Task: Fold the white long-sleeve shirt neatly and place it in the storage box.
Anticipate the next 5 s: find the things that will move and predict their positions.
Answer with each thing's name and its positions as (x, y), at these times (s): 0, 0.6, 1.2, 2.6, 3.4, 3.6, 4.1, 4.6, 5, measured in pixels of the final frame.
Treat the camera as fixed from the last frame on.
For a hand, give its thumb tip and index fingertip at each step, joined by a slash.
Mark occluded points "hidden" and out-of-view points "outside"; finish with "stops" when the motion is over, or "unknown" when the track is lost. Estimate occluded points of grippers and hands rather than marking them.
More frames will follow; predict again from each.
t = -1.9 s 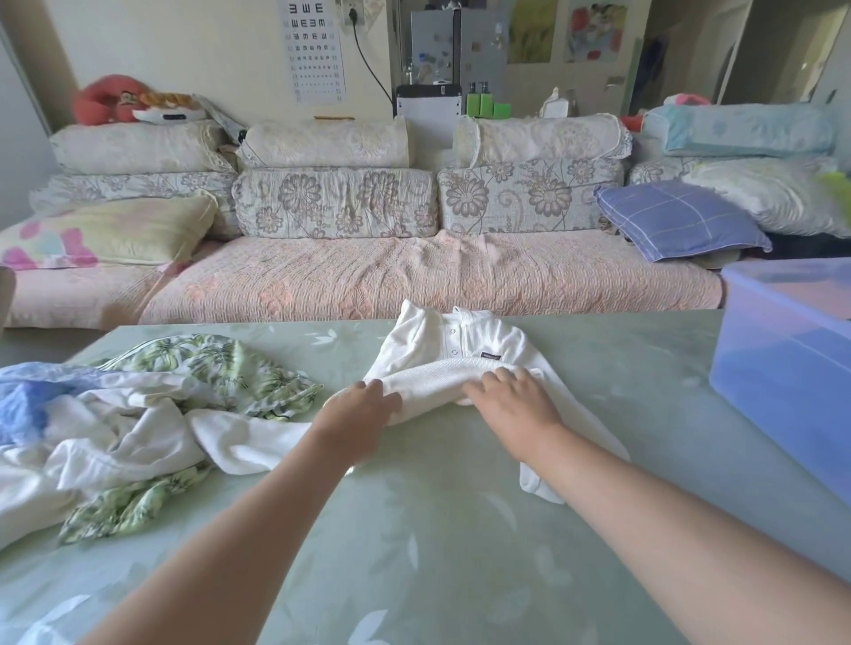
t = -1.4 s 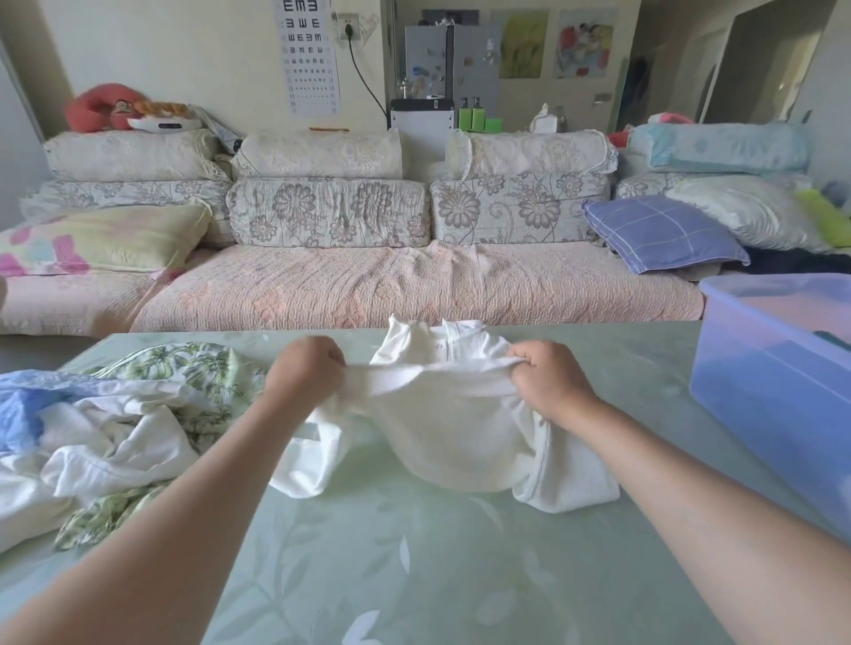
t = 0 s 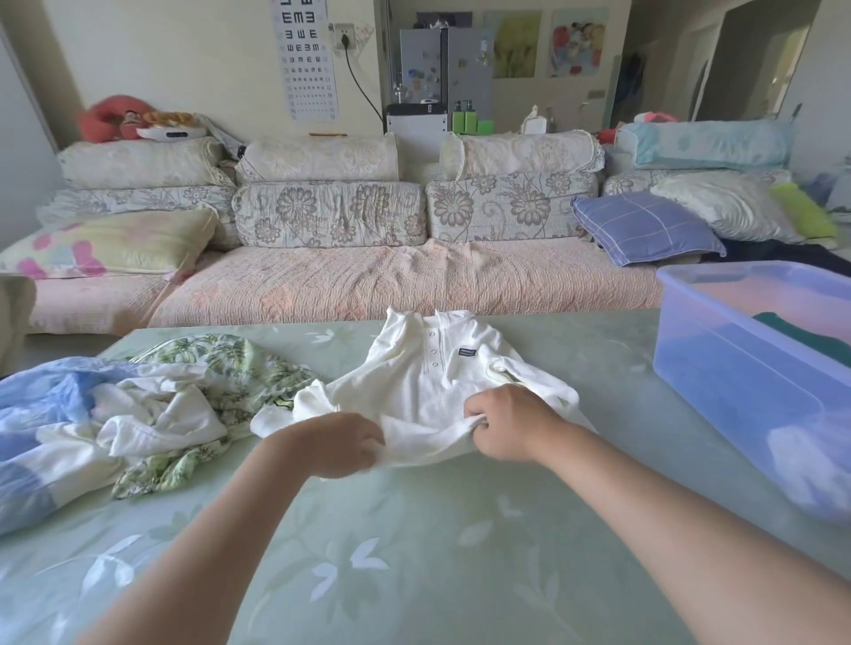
white long-sleeve hooded shirt: (428, 399) (421, 422) (415, 437) (433, 416) (444, 433) (456, 465) (441, 507) (417, 483) (403, 469)
left hand: (372, 452)/(385, 451) (349, 488)/(371, 484) (329, 453)/(320, 469) (508, 442)/(502, 431) (354, 517)/(393, 478) (362, 526)/(379, 547) (319, 418)/(348, 421) (270, 429)/(269, 432) (204, 385)/(205, 367)
right hand: (484, 426)/(491, 433) (481, 493)/(447, 475) (497, 459)/(470, 451) (524, 431)/(495, 418) (553, 485)/(528, 487) (563, 515)/(558, 523) (443, 450)/(424, 461) (354, 406)/(343, 399) (318, 382)/(299, 360)

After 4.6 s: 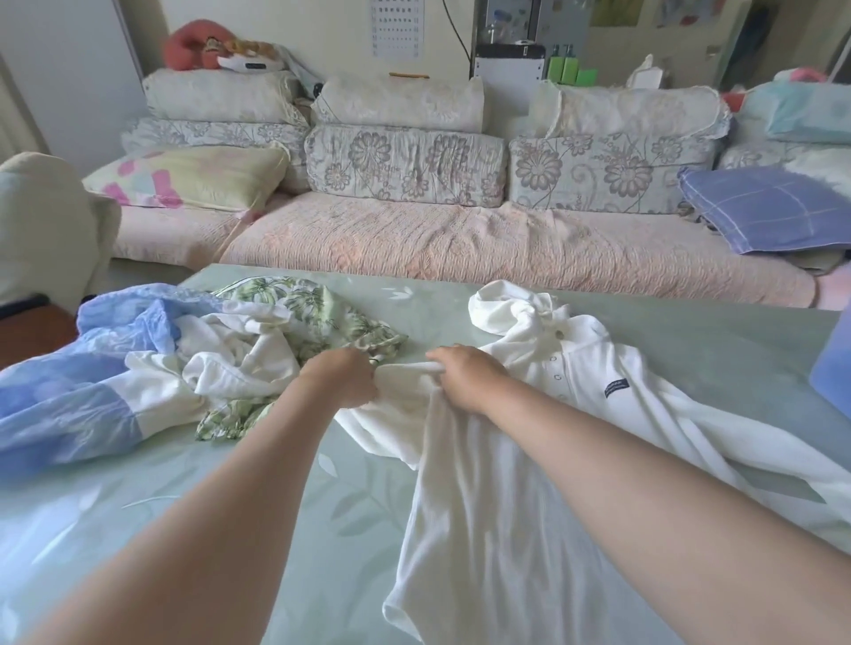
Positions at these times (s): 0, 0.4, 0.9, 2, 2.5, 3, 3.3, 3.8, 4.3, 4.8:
white long-sleeve hooded shirt: (512, 472) (498, 453) (509, 456) (549, 443) (544, 441) (553, 429) (562, 454) (569, 461) (581, 482) (580, 497)
left hand: (357, 387)/(354, 390) (291, 331)/(292, 311) (408, 367)/(399, 353) (523, 321)/(514, 288) (518, 317)/(483, 327) (494, 273)/(506, 277) (531, 367)/(532, 396) (546, 373)/(545, 361) (546, 395)/(553, 373) (482, 410)/(514, 421)
right hand: (445, 375)/(431, 366) (409, 344)/(388, 316) (518, 362)/(496, 342) (608, 334)/(588, 324) (557, 323)/(555, 318) (589, 302)/(580, 289) (594, 381)/(599, 358) (591, 366)/(587, 347) (610, 361)/(632, 367) (661, 417)/(641, 426)

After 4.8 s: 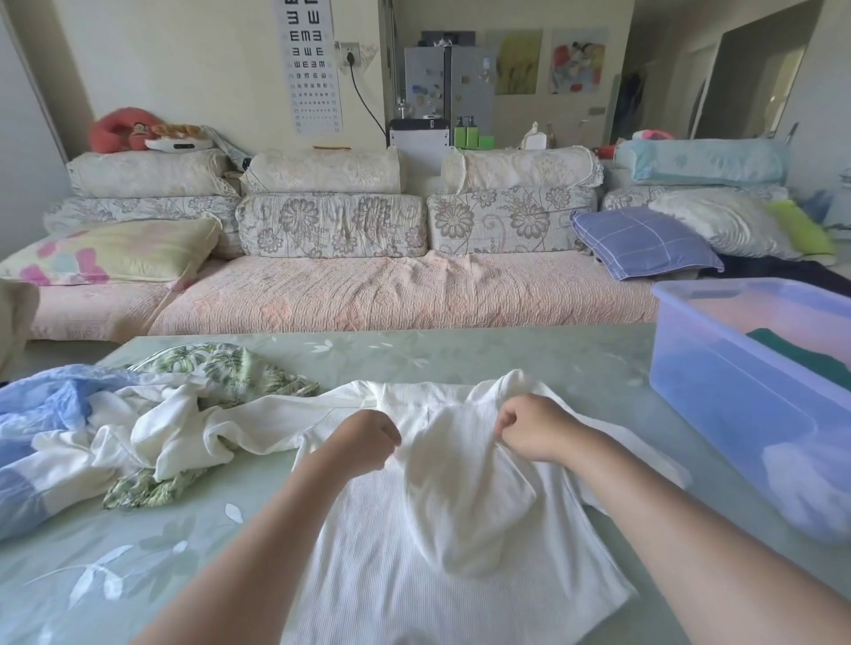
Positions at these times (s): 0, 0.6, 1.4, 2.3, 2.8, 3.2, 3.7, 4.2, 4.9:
white long-sleeve hooded shirt: (452, 505) (447, 494) (446, 489) (440, 498) (446, 499) (440, 503) (440, 494) (433, 490) (435, 481)
left hand: (369, 443)/(397, 448) (381, 361)/(371, 353) (408, 412)/(412, 419) (411, 463)/(418, 440) (411, 429)/(411, 436) (370, 470)/(381, 464) (351, 405)/(382, 403) (357, 378)/(375, 362) (393, 352)/(400, 345)
right hand: (511, 428)/(498, 438) (488, 377)/(482, 365) (488, 420)/(489, 426) (467, 421)/(453, 426) (468, 419)/(460, 421) (491, 456)/(470, 451) (483, 418)/(475, 414) (468, 370)/(469, 361) (458, 367)/(457, 348)

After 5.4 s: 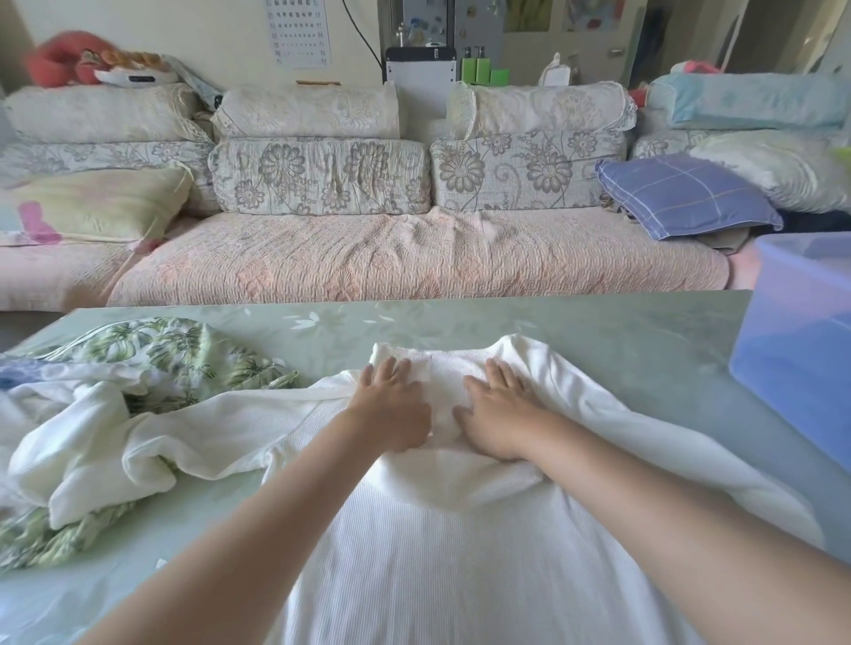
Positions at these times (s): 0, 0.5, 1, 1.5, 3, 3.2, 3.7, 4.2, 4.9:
white long-sleeve hooded shirt: (452, 505) (432, 548) (422, 547) (404, 514) (448, 544) (457, 553) (456, 555) (454, 533) (456, 530)
left hand: (422, 407)/(414, 387) (386, 473)/(401, 433) (143, 416)/(156, 418) (149, 434)/(152, 414) (397, 409)/(411, 382) (451, 499)/(418, 468) (332, 458)/(370, 445) (297, 366)/(318, 314) (330, 452)/(373, 388)
right hand: (457, 404)/(468, 377) (425, 462)/(432, 415) (292, 447)/(283, 424) (301, 375)/(292, 373) (463, 406)/(473, 367) (491, 410)/(470, 362) (453, 445)/(455, 435) (514, 379)/(517, 364) (542, 422)/(509, 392)

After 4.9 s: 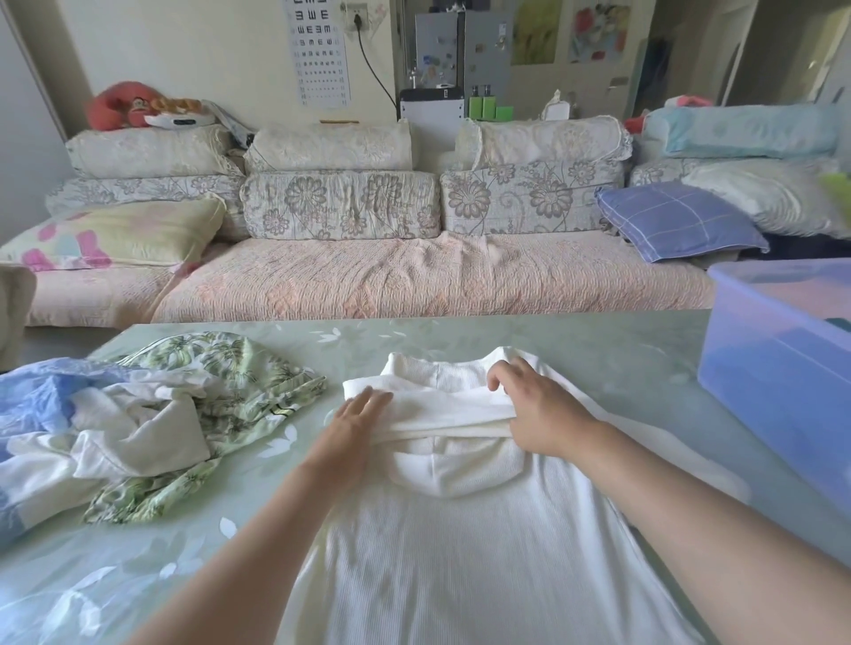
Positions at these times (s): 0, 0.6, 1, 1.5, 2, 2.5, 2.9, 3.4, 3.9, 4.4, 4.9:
white long-sleeve hooded shirt: (455, 503) (453, 502) (456, 503) (488, 502) (492, 506) (520, 515) (485, 510) (462, 505) (449, 504) stops
left hand: (353, 440)/(388, 389) (368, 387)/(379, 370) (398, 388)/(397, 354) (488, 393)/(488, 364) (591, 474)/(592, 432) (677, 419)/(663, 457) (462, 364)/(484, 373) (456, 443)/(443, 410) (356, 380)/(357, 393) (421, 419)/(449, 404) (351, 407)/(394, 397)
right hand: (526, 416)/(498, 391) (498, 395)/(483, 391) (509, 396)/(487, 375) (562, 394)/(540, 377) (682, 456)/(683, 451) (621, 367)/(627, 354) (581, 368)/(568, 350) (531, 399)/(500, 374) (514, 361)/(515, 371) (512, 399)/(497, 367) (527, 427)/(477, 392)

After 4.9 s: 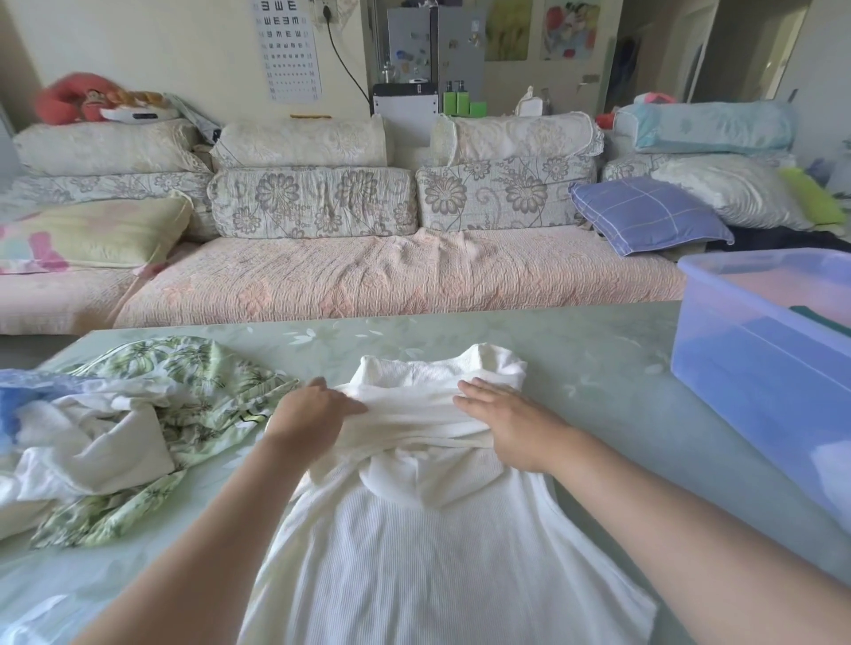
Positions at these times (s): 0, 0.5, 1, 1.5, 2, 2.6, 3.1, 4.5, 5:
white long-sleeve hooded shirt: (432, 503) (431, 504) (438, 504) (444, 501) (413, 505) (398, 519) (432, 499) (413, 550) (408, 547)
left hand: (324, 411)/(370, 400) (382, 414)/(392, 387) (358, 383)/(376, 373) (438, 425)/(433, 393) (267, 457)/(258, 428) (348, 360)/(371, 370) (410, 423)/(413, 399) (283, 550)/(267, 548) (305, 474)/(289, 512)
right hand: (505, 424)/(455, 391) (501, 378)/(480, 367) (504, 356)/(499, 358) (459, 421)/(446, 388) (380, 453)/(337, 428) (353, 342)/(335, 376) (482, 398)/(482, 368) (413, 536)/(398, 460) (389, 450)/(367, 440)

